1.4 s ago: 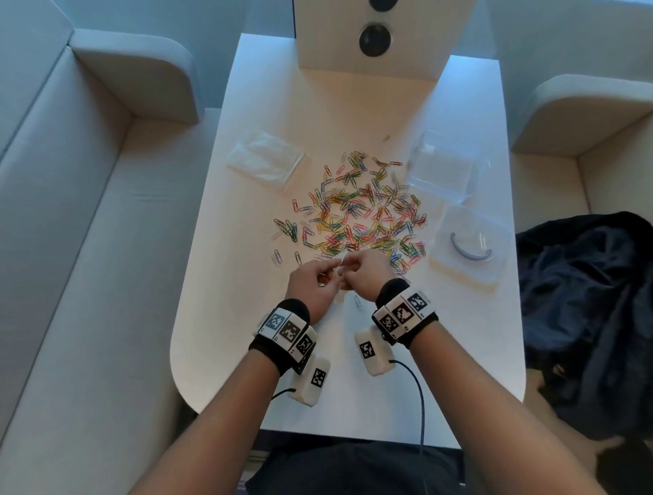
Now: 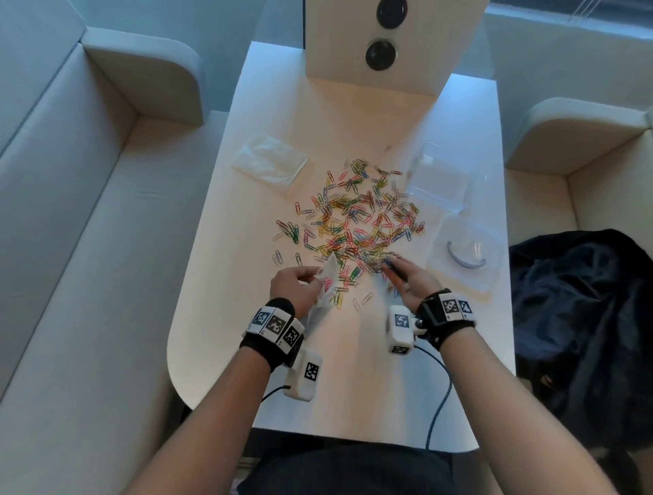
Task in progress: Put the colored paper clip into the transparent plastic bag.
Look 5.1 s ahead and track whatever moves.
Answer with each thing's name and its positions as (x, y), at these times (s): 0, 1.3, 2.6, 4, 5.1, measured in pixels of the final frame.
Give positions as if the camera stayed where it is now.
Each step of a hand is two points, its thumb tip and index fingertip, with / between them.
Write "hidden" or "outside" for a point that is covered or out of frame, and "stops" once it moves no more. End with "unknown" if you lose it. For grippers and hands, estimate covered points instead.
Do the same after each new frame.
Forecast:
small transparent plastic bag: (326, 283) (309, 285) (322, 282) (253, 293) (279, 282)
left hand: (321, 277)/(320, 267) (295, 276)/(301, 270) (314, 275)/(321, 270) (236, 287)/(242, 276) (269, 274)/(271, 264)
right hand: (391, 259)/(390, 256) (384, 326)/(417, 294) (331, 274)/(330, 273) (326, 263)/(312, 254) (285, 276)/(272, 267)

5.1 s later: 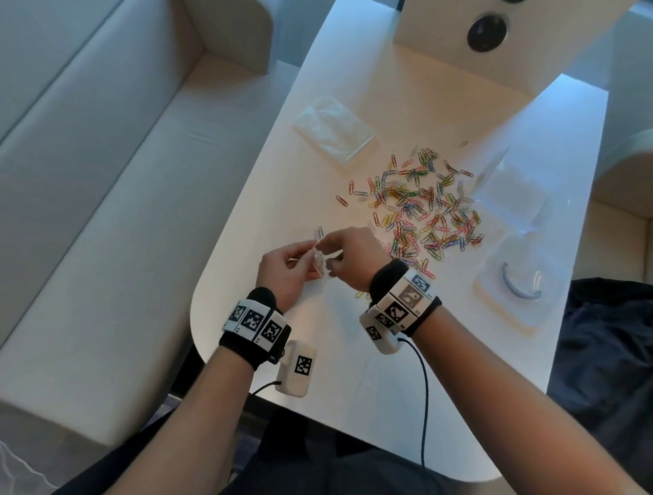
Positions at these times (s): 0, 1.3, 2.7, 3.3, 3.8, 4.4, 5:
small transparent plastic bag: (320, 263) (316, 287) (294, 281) (312, 280) (341, 272) (363, 277) (325, 254)
left hand: (312, 253)/(317, 243) (310, 285)/(315, 275) (280, 272)/(289, 260) (306, 268)/(314, 259) (336, 263)/(343, 255) (354, 264)/(364, 256) (311, 236)/(322, 226)
right hand: (329, 259)/(316, 246) (408, 254)/(409, 246) (321, 282)/(315, 249) (401, 264)/(390, 256) (431, 241)/(425, 236) (373, 268)/(364, 264) (366, 206)/(353, 194)

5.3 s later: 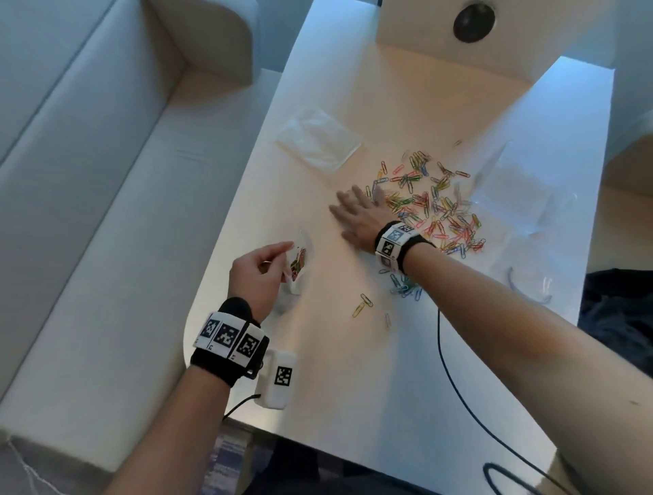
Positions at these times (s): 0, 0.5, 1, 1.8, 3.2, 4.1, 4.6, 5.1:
small transparent plastic bag: (296, 267) (323, 273) (339, 272) (329, 281) (344, 288) (349, 310) (290, 305) (335, 282)
left hand: (282, 256)/(292, 244) (308, 268)/(320, 259) (327, 267)/(334, 258) (313, 270)/(324, 260) (335, 283)/(339, 273) (336, 294)/(344, 283) (276, 290)/(288, 280) (329, 275)/(336, 267)
right hand: (342, 231)/(333, 203) (396, 208)/(389, 207) (366, 254)/(363, 244) (383, 270)/(361, 265) (408, 273)/(404, 263) (391, 337)/(374, 339) (362, 393)/(344, 354) (417, 292)/(404, 266)

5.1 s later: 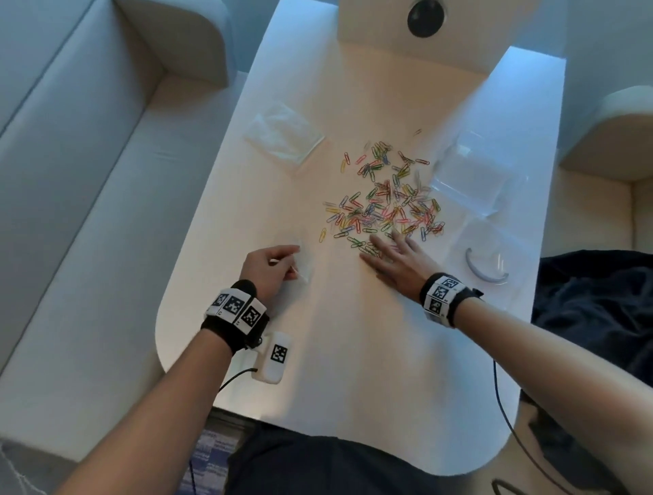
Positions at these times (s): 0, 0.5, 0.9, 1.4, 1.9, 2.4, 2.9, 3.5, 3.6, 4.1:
small transparent plastic bag: (296, 265) (329, 243) (351, 247) (356, 268) (315, 255) (315, 256) (332, 259) (332, 271) (334, 269) (319, 266)
left hand: (290, 259)/(297, 252) (323, 237)/(333, 228) (344, 240)/(353, 231) (352, 257)/(362, 249) (299, 244)/(308, 231) (301, 246)/(311, 235) (317, 251)/(327, 242) (326, 259)/(328, 250) (326, 259)/(332, 255) (310, 248)/(312, 250)
right hand: (380, 274)/(367, 250) (399, 243)/(398, 239) (371, 236)/(367, 230) (364, 261)/(355, 254) (387, 310)/(428, 283) (385, 242)/(392, 231) (396, 244)/(395, 239) (355, 267)/(333, 260) (364, 260)/(342, 256) (361, 279)/(397, 257)

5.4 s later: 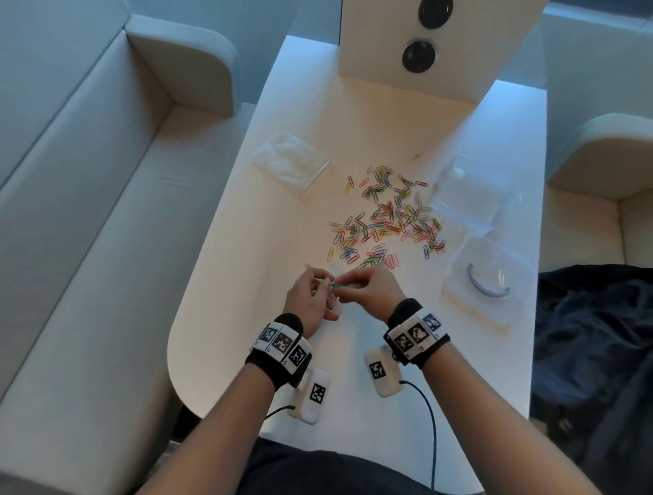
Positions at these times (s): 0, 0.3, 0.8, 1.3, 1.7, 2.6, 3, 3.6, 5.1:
small transparent plastic bag: (334, 287) (315, 289) (274, 286) (271, 278) (299, 266) (332, 266) (329, 268) (342, 266) (310, 232)
left hand: (327, 279)/(333, 281) (306, 279)/(314, 278) (250, 273)/(259, 270) (257, 269)/(265, 268) (290, 257)/(295, 256) (319, 258)/(326, 257) (315, 260)/(324, 259) (331, 258)/(338, 259) (297, 224)/(304, 221)
right hand: (334, 288)/(336, 286) (329, 285)/(316, 286) (312, 267)/(298, 261) (347, 250)/(337, 223) (371, 238)/(370, 237) (374, 293)/(406, 267) (369, 252)/(391, 231) (397, 249)/(395, 242) (363, 197)/(363, 177)

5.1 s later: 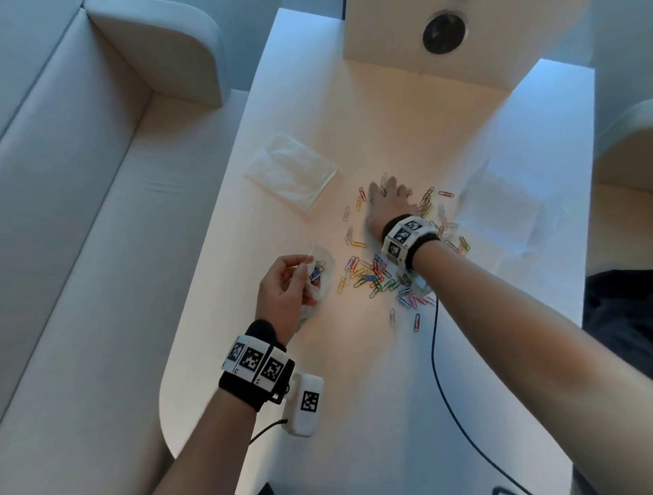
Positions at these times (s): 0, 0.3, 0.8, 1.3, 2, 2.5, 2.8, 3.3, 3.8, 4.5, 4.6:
small transparent plastic bag: (317, 275) (330, 292) (346, 297) (351, 296) (301, 274) (311, 282) (321, 293) (330, 291) (319, 284) (332, 288) (337, 295)
left hand: (301, 264)/(310, 261) (316, 282)/(325, 279) (335, 285)/(344, 284) (337, 284)/(347, 283) (281, 266)/(290, 261) (292, 275)/(302, 271) (305, 285)/(317, 283) (319, 283)/(327, 280) (300, 277)/(308, 274) (319, 280)/(327, 277) (324, 285)/(332, 284)
right hand: (376, 214)/(376, 190) (393, 216)/(386, 213) (387, 265)/(378, 253) (357, 298)/(351, 288) (384, 185)/(405, 172) (351, 258)/(341, 234) (374, 260)/(370, 256) (337, 285)/(333, 276) (337, 215)/(334, 188) (400, 253)/(397, 227) (403, 256)/(396, 242)

